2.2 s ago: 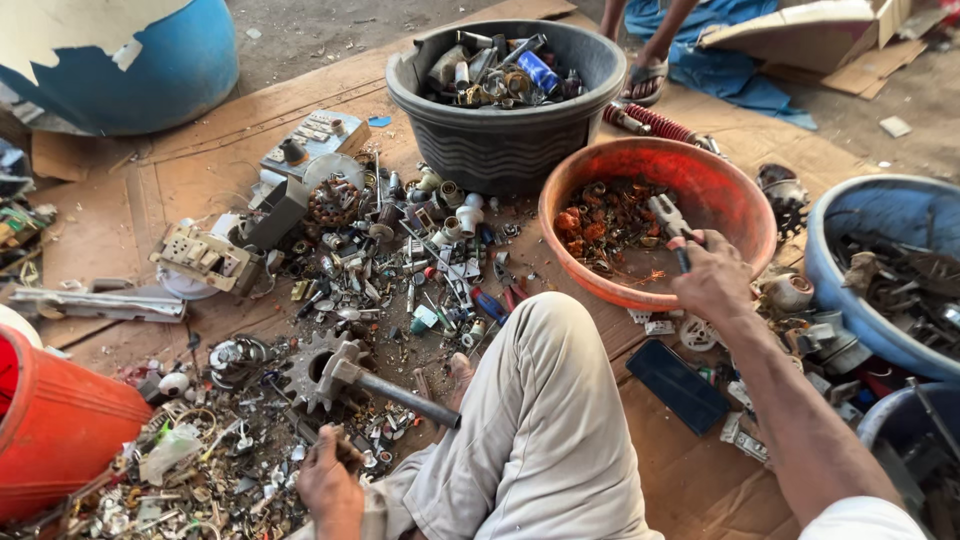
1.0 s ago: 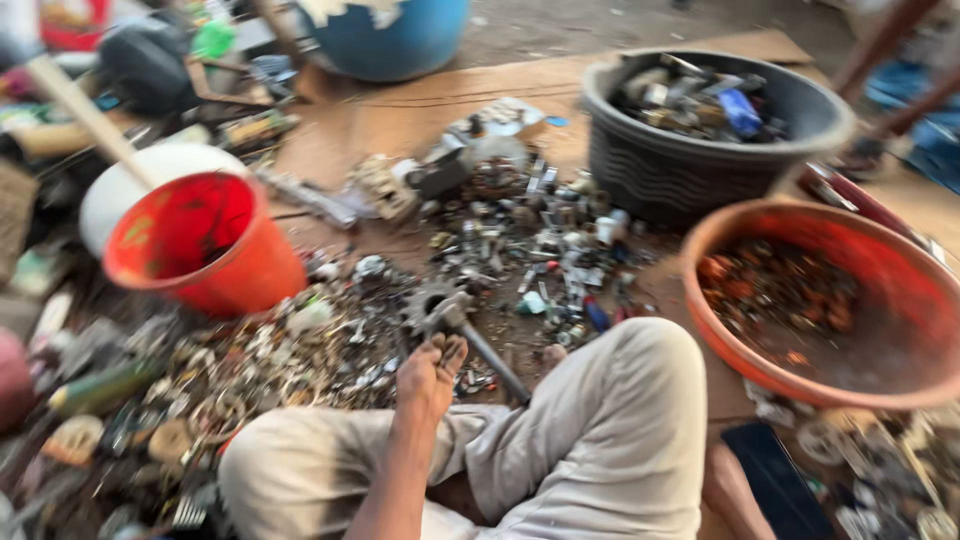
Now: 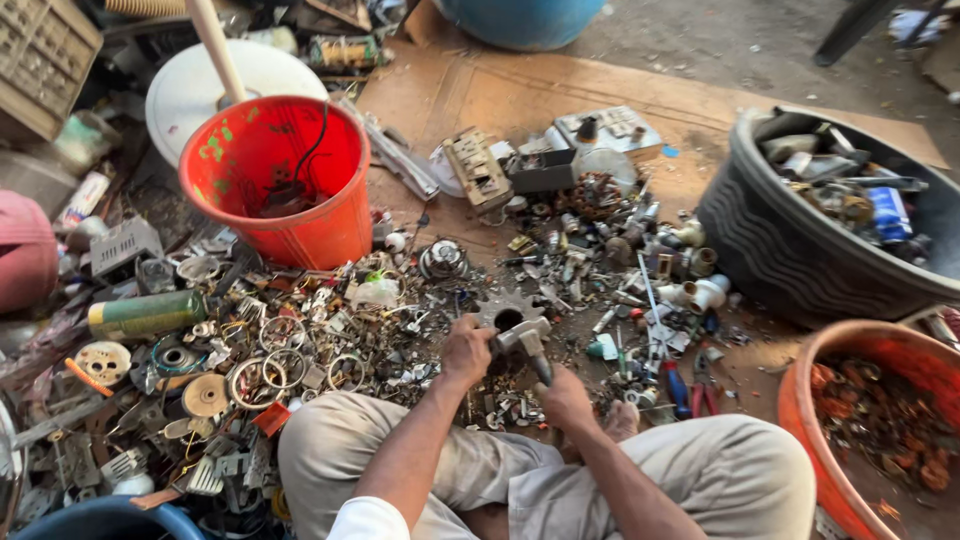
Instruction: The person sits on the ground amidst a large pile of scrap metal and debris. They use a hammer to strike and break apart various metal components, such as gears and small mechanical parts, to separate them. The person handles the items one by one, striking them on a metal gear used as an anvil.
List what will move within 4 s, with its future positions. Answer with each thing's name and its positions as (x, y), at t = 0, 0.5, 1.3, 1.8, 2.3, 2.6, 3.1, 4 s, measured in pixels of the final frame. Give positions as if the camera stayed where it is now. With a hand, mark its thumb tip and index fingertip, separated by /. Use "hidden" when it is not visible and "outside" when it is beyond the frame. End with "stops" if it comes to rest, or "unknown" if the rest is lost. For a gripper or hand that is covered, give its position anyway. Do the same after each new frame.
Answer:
metal-handled hammer: (538, 360) (553, 366) (523, 361) (522, 363) (553, 341) (534, 359) (547, 365) (538, 364)
small dark metal component: (492, 339) (489, 325) (434, 295) (435, 302) (440, 304) (441, 310) (496, 334) (497, 339)
left hand: (482, 340)/(494, 330) (490, 336)/(493, 317) (438, 303)/(429, 296) (444, 307)/(435, 301) (448, 306)/(440, 301) (448, 311)/(443, 307) (500, 337)/(495, 341) (497, 345)/(497, 340)
right hand: (535, 388)/(549, 377) (538, 367)/(541, 377) (508, 357)/(523, 373) (513, 355)/(520, 370) (539, 350)/(533, 347) (526, 346)/(526, 375) (538, 354)/(536, 381) (528, 358)/(538, 384)

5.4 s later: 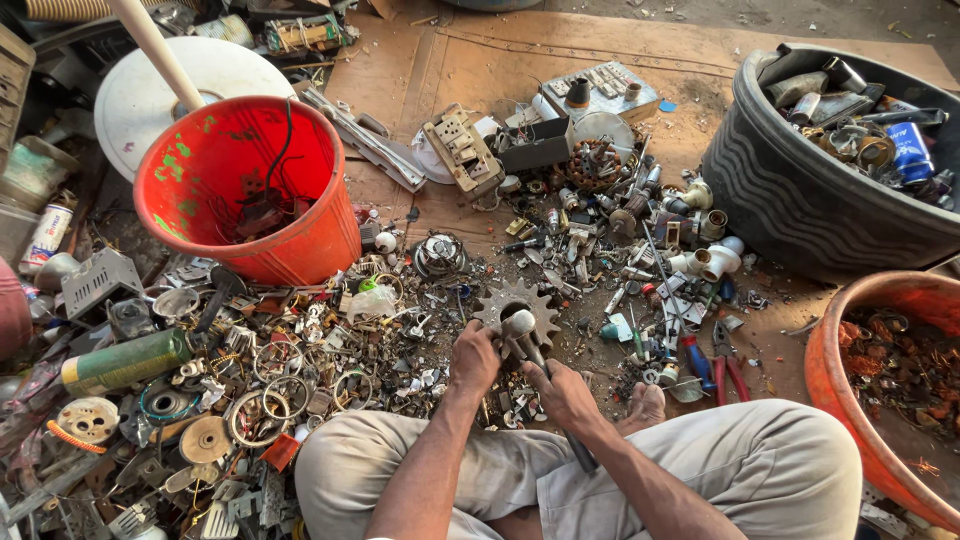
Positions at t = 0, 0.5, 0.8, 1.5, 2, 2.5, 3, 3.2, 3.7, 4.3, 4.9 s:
small dark metal component: (498, 339) (495, 336) (476, 322) (494, 336) stops
left hand: (495, 343)/(493, 338) (496, 341)/(494, 339) (476, 331)/(478, 326) (496, 343)/(492, 337) stops

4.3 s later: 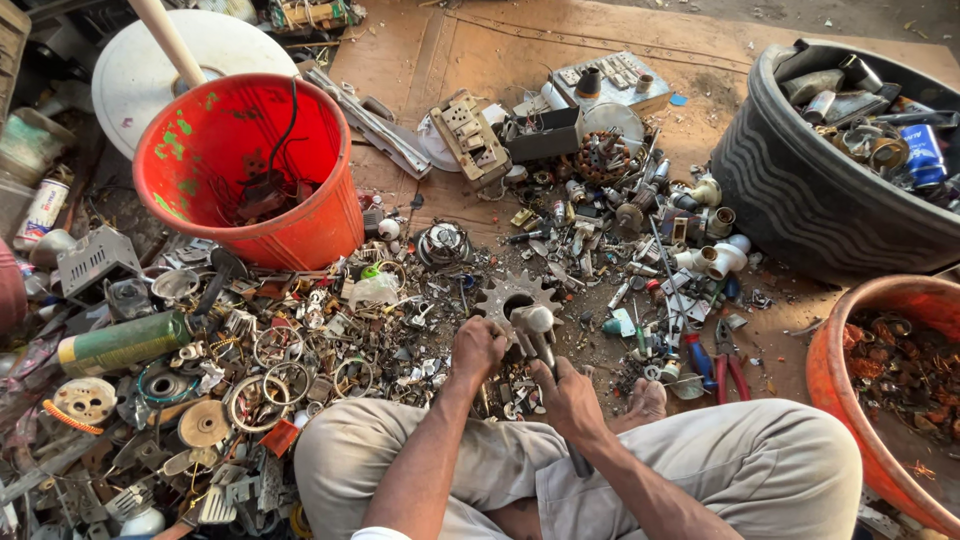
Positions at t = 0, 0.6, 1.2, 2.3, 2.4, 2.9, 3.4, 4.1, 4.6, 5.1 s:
small dark metal component: (501, 332) (498, 332) (500, 339) (540, 399) (512, 399) (426, 362) (266, 351) hidden hidden hidden
small copper scrap piece: hidden hidden hidden (570, 391) (612, 387) outside hidden hidden hidden hidden
left hand: (497, 339)/(496, 343) (499, 342)/(500, 336) (502, 339)/(501, 336) (522, 393)/(526, 389) (509, 386)/(512, 384) (413, 343)/(422, 351) (274, 333)/(275, 335) (295, 353)/(263, 348) (431, 324)/(397, 290) (430, 314)/(400, 285)
right hand: (538, 365)/(547, 379) (530, 363)/(545, 384) (531, 371)/(549, 388) (580, 380)/(574, 380) (619, 381)/(613, 376) outside (784, 339)/(717, 330) (870, 341)/(808, 326) (690, 268)/(677, 268) (542, 263)/(548, 237)

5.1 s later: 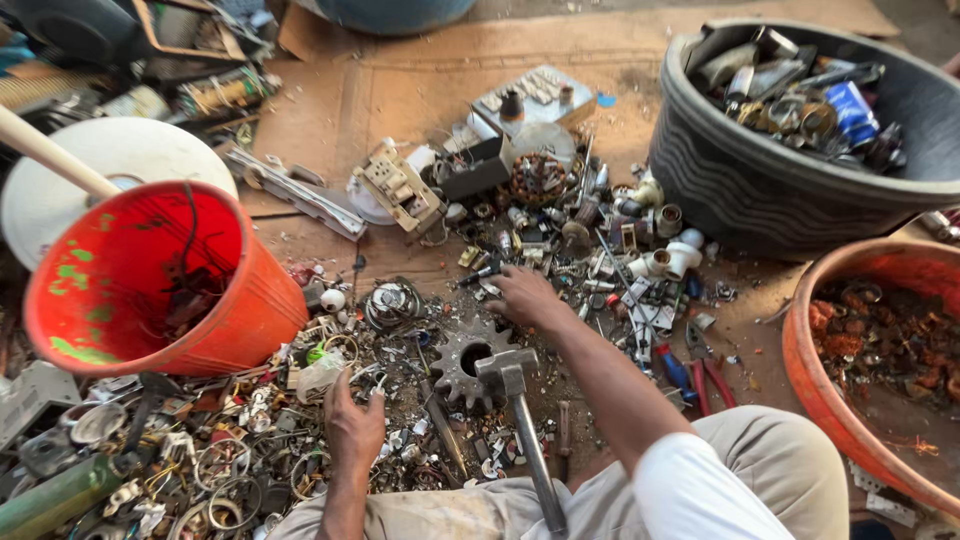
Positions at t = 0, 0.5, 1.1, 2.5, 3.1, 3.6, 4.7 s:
small brass fitting: hidden hidden hidden (562, 330) (567, 479) (556, 482) (555, 487)
left hand: (377, 393)/(341, 369) (379, 396)/(346, 370) (386, 397)/(355, 374) (395, 402)/(376, 382) (561, 480)/(558, 462) (547, 480)/(552, 463) (548, 482)/(551, 467)
right hand: (486, 311)/(488, 281) (556, 316)/(546, 294) (673, 217)/(666, 213) (570, 328)/(557, 323) (582, 468)/(565, 461) (569, 489)/(565, 475) (564, 490)/(573, 489)

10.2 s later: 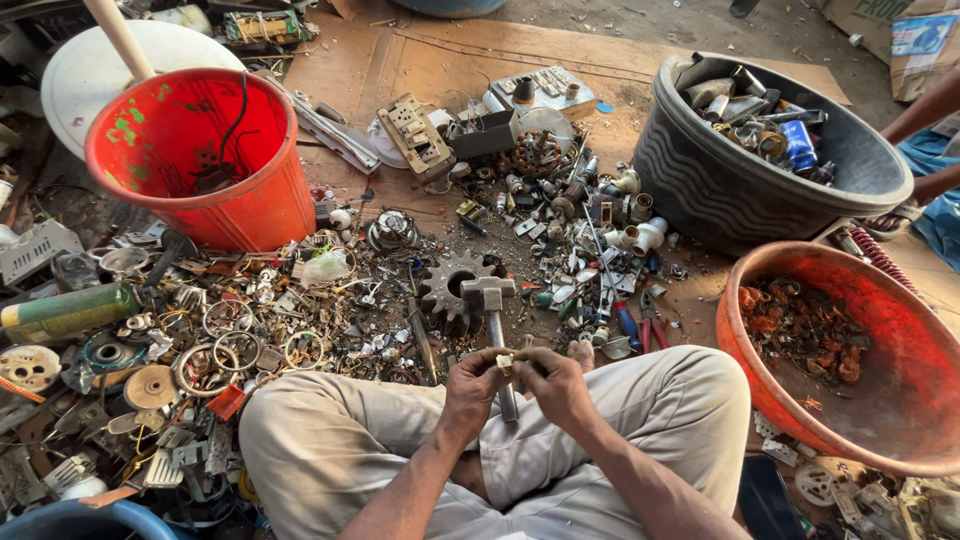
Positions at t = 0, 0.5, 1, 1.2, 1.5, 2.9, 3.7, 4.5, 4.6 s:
small brass fitting: (506, 363) (508, 362) (509, 362) (509, 364) (509, 365) (491, 353) (483, 350) (470, 352) (471, 351)
small brass cap: hidden hidden hidden hidden hidden (528, 352) (532, 358) (543, 336) (543, 335)
left hand: (505, 364)/(511, 355) (508, 364)/(502, 345) (499, 356)/(509, 353) (498, 357)/(508, 357) (499, 359)/(508, 359) (480, 353)/(485, 352) (470, 349)/(475, 349) (459, 348)/(464, 350) (458, 349)/(463, 350)
right hand: (517, 369)/(514, 362) (515, 368)/(506, 358) (525, 357)/(515, 358) (529, 350)/(524, 359) (522, 351)/(520, 361) (537, 350)/(532, 348) (540, 365)/(525, 332) (565, 338)/(548, 323) (562, 339)/(550, 323)

